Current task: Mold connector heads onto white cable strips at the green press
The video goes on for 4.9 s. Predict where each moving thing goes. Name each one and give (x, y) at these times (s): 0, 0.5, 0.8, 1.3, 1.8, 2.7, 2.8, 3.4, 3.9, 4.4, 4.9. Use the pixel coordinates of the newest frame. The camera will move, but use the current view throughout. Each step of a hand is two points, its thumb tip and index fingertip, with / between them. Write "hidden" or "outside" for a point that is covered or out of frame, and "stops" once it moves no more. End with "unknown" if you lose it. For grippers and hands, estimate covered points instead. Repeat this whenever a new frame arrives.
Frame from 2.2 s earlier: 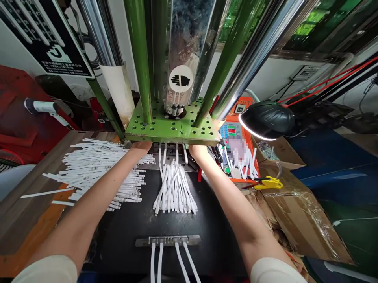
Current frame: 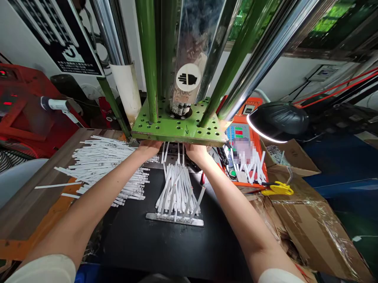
slotted metal fixture bar: (175, 219) (175, 219) (175, 219) (175, 219) (175, 219) (174, 234) (176, 233) (175, 237) (168, 240) (168, 240) (164, 237)
white plastic molding runner: hidden hidden hidden hidden hidden (188, 216) (223, 208) hidden hidden hidden hidden
bunch of white cables with molded heads: (180, 200) (180, 200) (180, 200) (180, 200) (180, 200) (180, 200) (180, 200) (176, 280) (199, 190) hidden hidden
left hand: (162, 145)/(164, 143) (157, 154)/(165, 145) (127, 261)/(134, 234) (107, 248)/(128, 233) (132, 257)/(137, 228) (145, 231)/(154, 231) (146, 232)/(155, 229) (166, 256)/(175, 250) (166, 192)/(160, 199) (140, 205)/(142, 209) (141, 225)/(148, 217)
right hand: (182, 139)/(180, 133) (193, 162)/(187, 153) (222, 269)/(218, 243) (236, 265)/(217, 238) (217, 267)/(213, 239) (207, 195)/(198, 190) (242, 205)/(235, 196) (188, 253)/(175, 250) (196, 193)/(203, 198) (145, 175)/(144, 176) (178, 213)/(179, 219)

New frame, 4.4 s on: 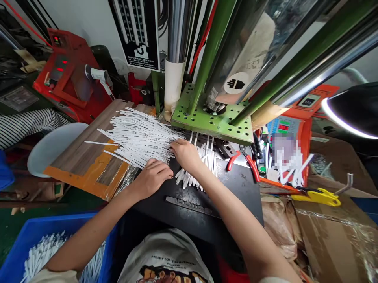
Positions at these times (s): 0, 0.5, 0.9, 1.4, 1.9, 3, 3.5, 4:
slotted metal fixture bar: hidden hidden hidden hidden hidden (209, 120) (210, 126) (210, 131)
bunch of white cables with molded heads: (201, 140) (201, 140) (201, 140) (201, 140) (201, 140) (201, 140) (202, 136) (208, 131)
white flat cable strip: hidden (152, 219) (175, 226) (201, 234) (200, 229) (213, 232) (209, 230) (209, 230)
white flat cable strip: hidden hidden (220, 201) (218, 236) (216, 232) (220, 244) (218, 237) (218, 237)
white flat cable strip: hidden hidden hidden hidden hidden (181, 237) (183, 225) (183, 225)
left hand: (170, 174)/(170, 177) (172, 188)/(179, 184) (191, 208)/(190, 209) (184, 208)/(188, 207) (164, 172)/(165, 175) (182, 210)/(187, 210) (193, 123)/(194, 117) (183, 133)/(189, 129)
right hand: (174, 150)/(172, 152) (203, 190)/(203, 195) (205, 212)/(201, 212) (204, 217)/(198, 218) (172, 159)/(172, 161) (214, 222)/(208, 222) (225, 121)/(222, 119) (231, 141)/(225, 136)

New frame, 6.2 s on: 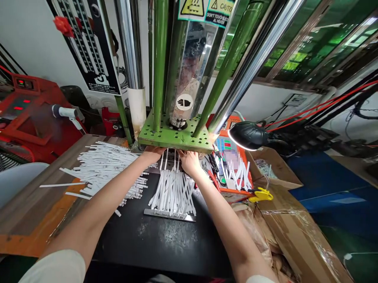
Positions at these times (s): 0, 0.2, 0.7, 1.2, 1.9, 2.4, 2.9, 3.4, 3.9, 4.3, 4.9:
slotted metal fixture bar: (170, 215) (170, 215) (170, 215) (170, 215) (168, 230) (170, 235) (172, 229) (158, 239) (158, 239) (158, 239) (170, 238)
bunch of white cables with molded heads: (174, 197) (174, 197) (174, 197) (174, 197) (174, 210) (174, 250) (174, 250) (194, 208) hidden hidden hidden
left hand: (166, 153)/(167, 147) (146, 187)/(152, 176) (100, 250)/(131, 227) (103, 250)/(131, 228) (144, 230)/(152, 220) (142, 232)/(149, 233) (151, 243)/(162, 230) (166, 203)/(160, 216) (130, 189)/(132, 193) (125, 190)/(133, 189) (165, 244)/(168, 244)
right hand: (182, 154)/(178, 147) (197, 201)/(195, 194) (225, 263)/(205, 236) (224, 266)/(205, 238) (189, 236)/(184, 226) (199, 194)/(192, 192) (211, 237)/(203, 226) (191, 213)/(194, 223) (180, 190)/(182, 191) (137, 176)/(136, 177) (181, 246)/(176, 246)

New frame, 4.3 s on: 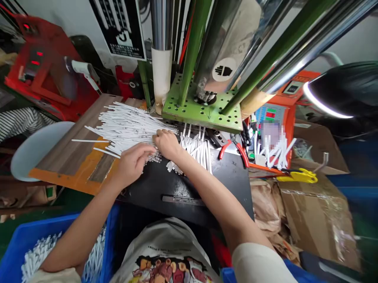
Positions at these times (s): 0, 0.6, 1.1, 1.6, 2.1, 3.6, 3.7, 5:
slotted metal fixture bar: (184, 200) (193, 200) (190, 200) (188, 202) (187, 200) (191, 201) (191, 201) hidden
slotted metal fixture bar: hidden hidden hidden hidden hidden hidden (200, 123) (191, 184)
white flat cable strip: hidden (229, 204) (217, 223) (220, 225) (220, 225) (220, 225) (220, 225) hidden
white flat cable strip: hidden hidden hidden hidden (153, 185) (178, 216) (178, 216) hidden
white flat cable strip: hidden hidden hidden hidden (231, 187) (184, 218) (184, 218) hidden
bunch of white cables with molded heads: hidden hidden hidden hidden hidden hidden (201, 122) (196, 169)
left hand: (149, 152)/(156, 152) (187, 203)/(190, 203) (187, 204)/(187, 204) (138, 169)/(141, 171) (159, 172)/(163, 166) unknown
right hand: (158, 141)/(157, 142) (202, 207)/(198, 206) (202, 206)/(194, 208) (172, 143)/(169, 145) (212, 202)/(208, 203) (220, 125)/(216, 122) (220, 132)/(216, 129) unknown

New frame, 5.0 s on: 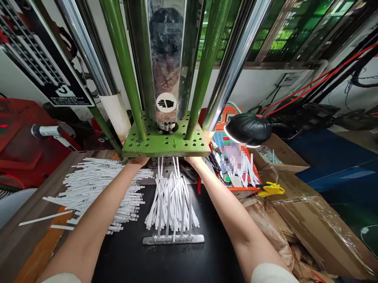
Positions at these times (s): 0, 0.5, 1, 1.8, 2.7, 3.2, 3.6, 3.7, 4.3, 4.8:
slotted metal fixture bar: (174, 239) (174, 239) (174, 239) (174, 239) (173, 238) (169, 252) (175, 254) (175, 255) (150, 280) (150, 280)
bunch of white cables with molded heads: (175, 215) (175, 215) (175, 215) (175, 215) (175, 215) outside outside outside (192, 211) hidden

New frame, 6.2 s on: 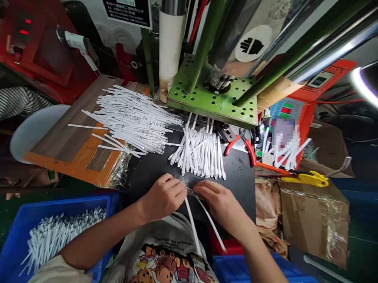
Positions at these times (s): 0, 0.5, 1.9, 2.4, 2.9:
white flat cable strip: (193, 223) (194, 217) (215, 224) (224, 213) (224, 213)
white flat cable strip: (211, 223) (212, 222) (219, 223) (222, 211) (222, 211)
white flat cable strip: hidden hidden (171, 201) (170, 191) (170, 191)
white flat cable strip: hidden hidden (208, 220) (217, 209) (217, 209)
left hand: (184, 193)/(183, 194) (141, 153)/(141, 154) (175, 188)/(182, 189) unknown
right hand: (201, 189)/(191, 189) (182, 148)/(179, 150) (214, 195)/(203, 192) unknown

